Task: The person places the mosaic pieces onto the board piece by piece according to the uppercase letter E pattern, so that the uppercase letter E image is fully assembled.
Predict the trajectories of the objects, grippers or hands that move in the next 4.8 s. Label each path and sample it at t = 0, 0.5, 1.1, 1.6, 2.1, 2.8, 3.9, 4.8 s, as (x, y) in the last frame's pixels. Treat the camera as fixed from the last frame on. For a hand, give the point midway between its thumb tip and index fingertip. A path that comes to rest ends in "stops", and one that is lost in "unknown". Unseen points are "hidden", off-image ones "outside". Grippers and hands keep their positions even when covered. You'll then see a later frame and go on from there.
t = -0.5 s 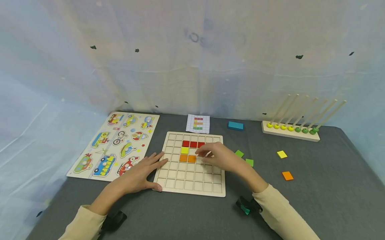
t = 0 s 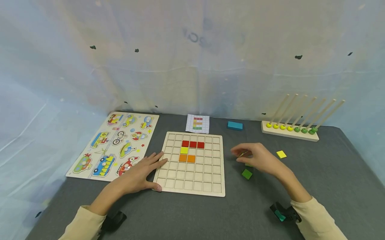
orange square tile: (287, 176) (287, 176) (287, 175) (278, 175) (258, 168) (234, 163) (204, 160) (199, 160)
right hand: (232, 157) (266, 162) (279, 175) (272, 170) (253, 162) (229, 158) (194, 156) (192, 157)

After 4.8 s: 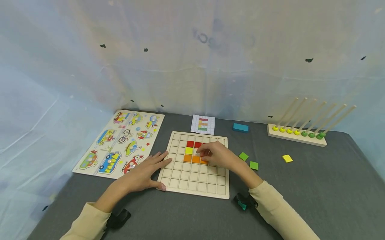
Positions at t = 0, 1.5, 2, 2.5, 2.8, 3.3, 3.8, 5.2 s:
yellow square tile: (288, 159) (288, 159) (288, 159) (289, 163) (289, 166) (273, 164) (256, 158) (199, 158)
right hand: (196, 157) (233, 155) (273, 154) (283, 163) (282, 167) (269, 159) (252, 153) (193, 154)

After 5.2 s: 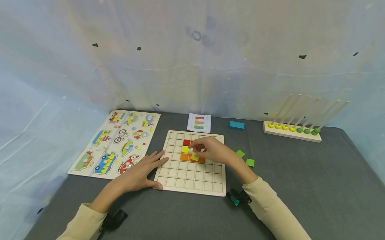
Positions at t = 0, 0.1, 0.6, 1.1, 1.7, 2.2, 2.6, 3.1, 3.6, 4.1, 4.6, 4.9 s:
yellow square tile: (195, 157) (191, 159) (182, 165) stops
green square tile: (240, 153) (240, 153) (240, 153) (240, 153) (240, 153) (239, 153) (239, 154) (234, 158) (218, 160) (195, 167) (181, 174) (181, 174)
right hand: (189, 153) (185, 155) (175, 161) (181, 159) (223, 148) (236, 150) (233, 153) (228, 155) (212, 156) (188, 164) (173, 170) (173, 171)

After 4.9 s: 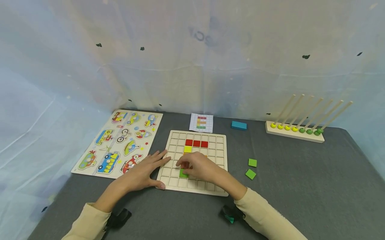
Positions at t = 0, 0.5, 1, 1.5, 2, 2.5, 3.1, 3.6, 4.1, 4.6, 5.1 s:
green square tile: (253, 163) (253, 163) (253, 163) (253, 163) (256, 167) (254, 163) (229, 160) (211, 166) (197, 171) (193, 172) (193, 174)
right hand: (176, 171) (183, 170) (222, 161) (246, 161) (249, 166) (249, 160) (223, 157) (204, 161) (189, 167) (187, 167) (187, 171)

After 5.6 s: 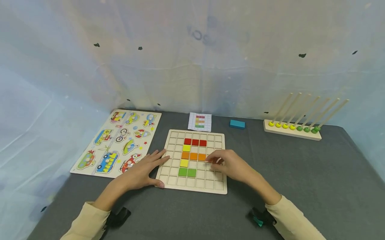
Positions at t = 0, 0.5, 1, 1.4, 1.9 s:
green square tile: (249, 172) (249, 172) (249, 174) (244, 170) (219, 168)
right hand: (206, 165) (239, 168) (243, 173) (238, 168) (214, 166)

